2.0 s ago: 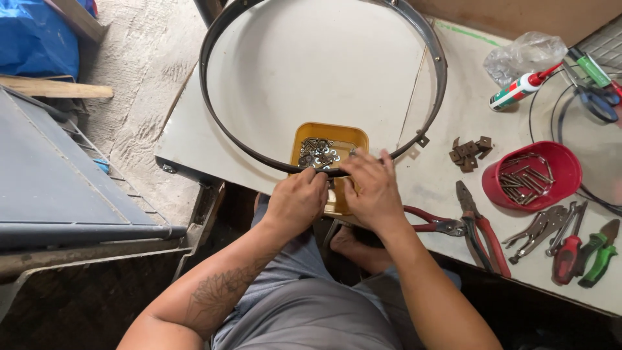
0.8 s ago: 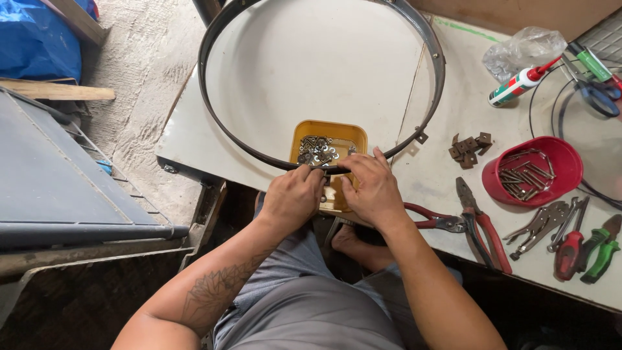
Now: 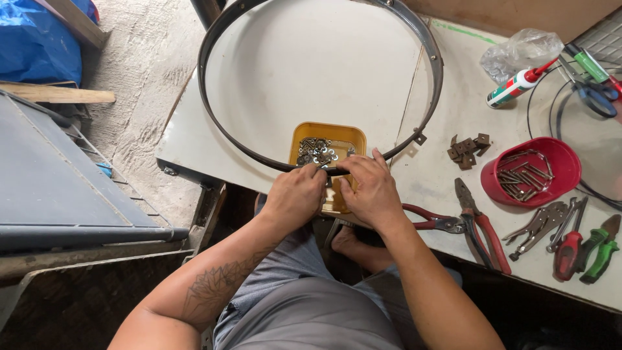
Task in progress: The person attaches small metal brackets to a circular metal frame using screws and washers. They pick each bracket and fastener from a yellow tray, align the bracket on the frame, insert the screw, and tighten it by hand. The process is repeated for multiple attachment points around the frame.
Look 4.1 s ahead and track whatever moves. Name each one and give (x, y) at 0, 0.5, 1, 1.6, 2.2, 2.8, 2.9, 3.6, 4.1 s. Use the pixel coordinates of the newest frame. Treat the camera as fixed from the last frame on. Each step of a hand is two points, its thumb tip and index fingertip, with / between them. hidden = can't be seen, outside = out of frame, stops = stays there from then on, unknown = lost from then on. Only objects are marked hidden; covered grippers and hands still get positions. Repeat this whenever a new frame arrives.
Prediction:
left hand: (322, 183)/(316, 183) (322, 178)/(315, 173) (322, 177)/(318, 171) (322, 180)/(317, 176) (323, 179)/(317, 174) (328, 178)/(316, 172) (326, 178)/(313, 172) (326, 176)/(314, 169) (322, 171)/(312, 166)
right hand: (341, 180)/(337, 167) (341, 179)/(341, 169) (308, 205)/(326, 210) (306, 208)/(314, 208) (308, 202)/(332, 210) (321, 204)/(338, 202) (340, 208)/(348, 203) (334, 188)/(343, 193) (335, 185)/(340, 188)

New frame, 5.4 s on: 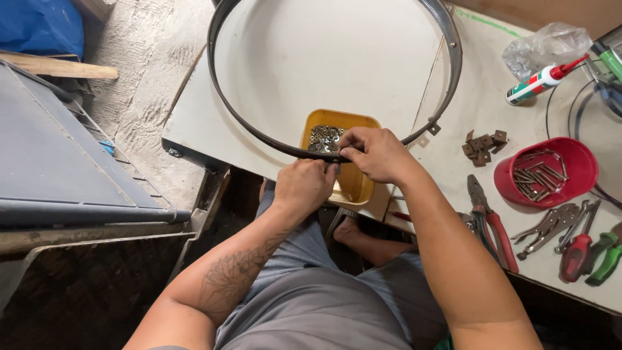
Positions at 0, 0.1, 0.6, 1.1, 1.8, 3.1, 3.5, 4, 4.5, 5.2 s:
small rusty metal angle bracket: (334, 168) (334, 168) (334, 169) (336, 169) (330, 170) (334, 173) (325, 173) (317, 168) (320, 172) (325, 172)
left hand: (335, 170)/(319, 177) (338, 171)/(321, 178) (329, 167)/(321, 173) (328, 164)/(321, 174) (325, 172)/(314, 168) (341, 185)/(324, 183) (323, 179)/(318, 178) (308, 174)/(304, 175) (309, 175)/(306, 178) (313, 177)/(309, 182)
right hand: (345, 152)/(339, 148) (345, 152)/(340, 147) (345, 152)/(339, 148) (342, 159)/(337, 150) (329, 163)/(339, 151) (369, 168)/(364, 158) (357, 175)/(354, 169) (330, 177)/(335, 182) (333, 180)/(339, 182) (335, 179)/(340, 180)

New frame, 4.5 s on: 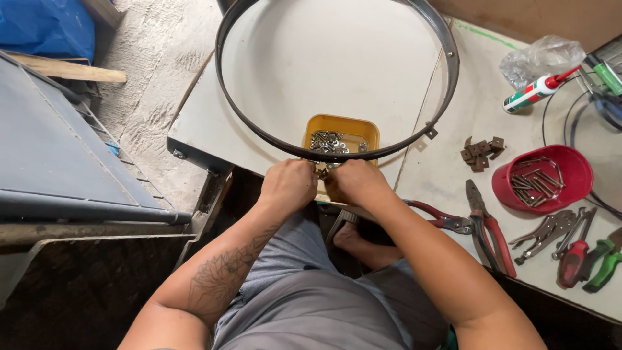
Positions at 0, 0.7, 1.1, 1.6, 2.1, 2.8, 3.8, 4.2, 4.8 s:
small rusty metal angle bracket: (322, 173) (327, 173) (337, 178) (336, 179) (337, 184) (340, 172) (339, 173) (341, 174) (332, 165)
left hand: (312, 176)/(308, 179) (315, 178)/(311, 183) (330, 180)/(325, 184) (338, 178)/(338, 180) (334, 186)/(335, 191) (330, 175)/(327, 177) (332, 179)/(328, 183) (335, 182)/(336, 172) (328, 168)/(328, 163)
right hand: (335, 181)/(341, 184) (336, 180)/(341, 182) (339, 188)/(345, 175) (343, 182)/(339, 175) (343, 190)/(338, 185) (345, 180)/(352, 177) (343, 179)/(347, 180) (341, 181)/(344, 176) (340, 168)/(336, 164)

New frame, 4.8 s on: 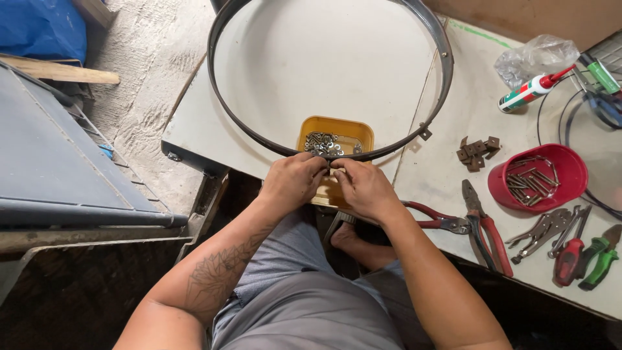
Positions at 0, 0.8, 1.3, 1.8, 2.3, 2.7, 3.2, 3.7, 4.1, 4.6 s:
left hand: (323, 171)/(324, 166) (323, 164)/(321, 152) (324, 166)/(315, 172) (326, 167)/(318, 174) (328, 168)/(318, 171) (283, 163)/(291, 152) (334, 137)/(332, 135) (331, 154)/(333, 151) (334, 156)/(336, 151) (337, 159)/(339, 151)
right hand: (336, 171)/(332, 167) (347, 139)/(336, 133) (332, 151)/(325, 148) (335, 151)/(326, 154) (332, 171)/(330, 159) (330, 169)/(329, 157) (334, 167)/(335, 154) (333, 167)/(336, 153) (336, 168)/(345, 152) (334, 167)/(349, 143)

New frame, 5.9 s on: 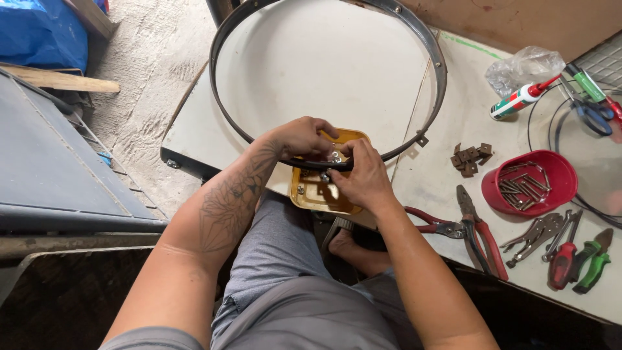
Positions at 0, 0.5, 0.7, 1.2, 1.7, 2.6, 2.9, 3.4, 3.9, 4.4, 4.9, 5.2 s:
left hand: (333, 158)/(336, 140) (337, 160)/(337, 145) (333, 159)/(338, 146) (335, 161)/(335, 151) stops
right hand: (332, 174)/(344, 151) (330, 174)/(344, 156) (328, 173)/(343, 155) (329, 174)/(343, 155) (330, 175)/(344, 156) (327, 174)/(343, 159) (329, 175)/(344, 158) (329, 174)/(343, 168) stops

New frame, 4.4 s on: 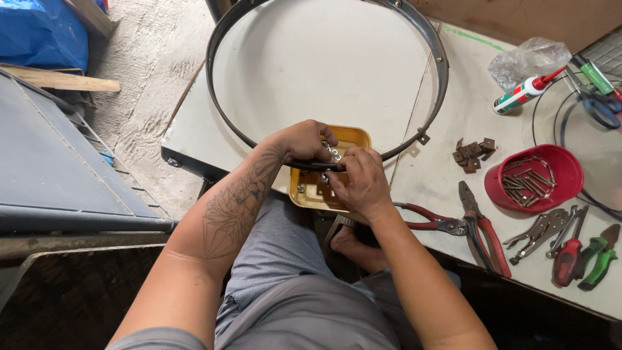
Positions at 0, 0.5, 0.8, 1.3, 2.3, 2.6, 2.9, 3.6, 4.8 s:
small rusty metal angle bracket: (325, 177) (324, 177) (324, 177) (349, 178) hidden hidden hidden hidden hidden
small rusty metal angle bracket: hidden hidden hidden hidden hidden hidden (468, 150) (468, 182) (419, 200)
left hand: (336, 165)/(334, 150) (335, 165)/(333, 150) (336, 166)/(335, 147) (280, 122)/(278, 110) (310, 179)/(316, 169) (314, 177)/(318, 167) (291, 157)/(290, 151) (326, 146)/(323, 152) (326, 149)/(322, 149)
right hand: (326, 171)/(342, 167) (325, 171)/(342, 168) (324, 171)/(342, 167) (368, 165)/(367, 160) (508, 115)/(503, 116) (493, 166)/(494, 159) (474, 147)/(482, 142) (481, 173)/(485, 174) (425, 192)/(421, 186)

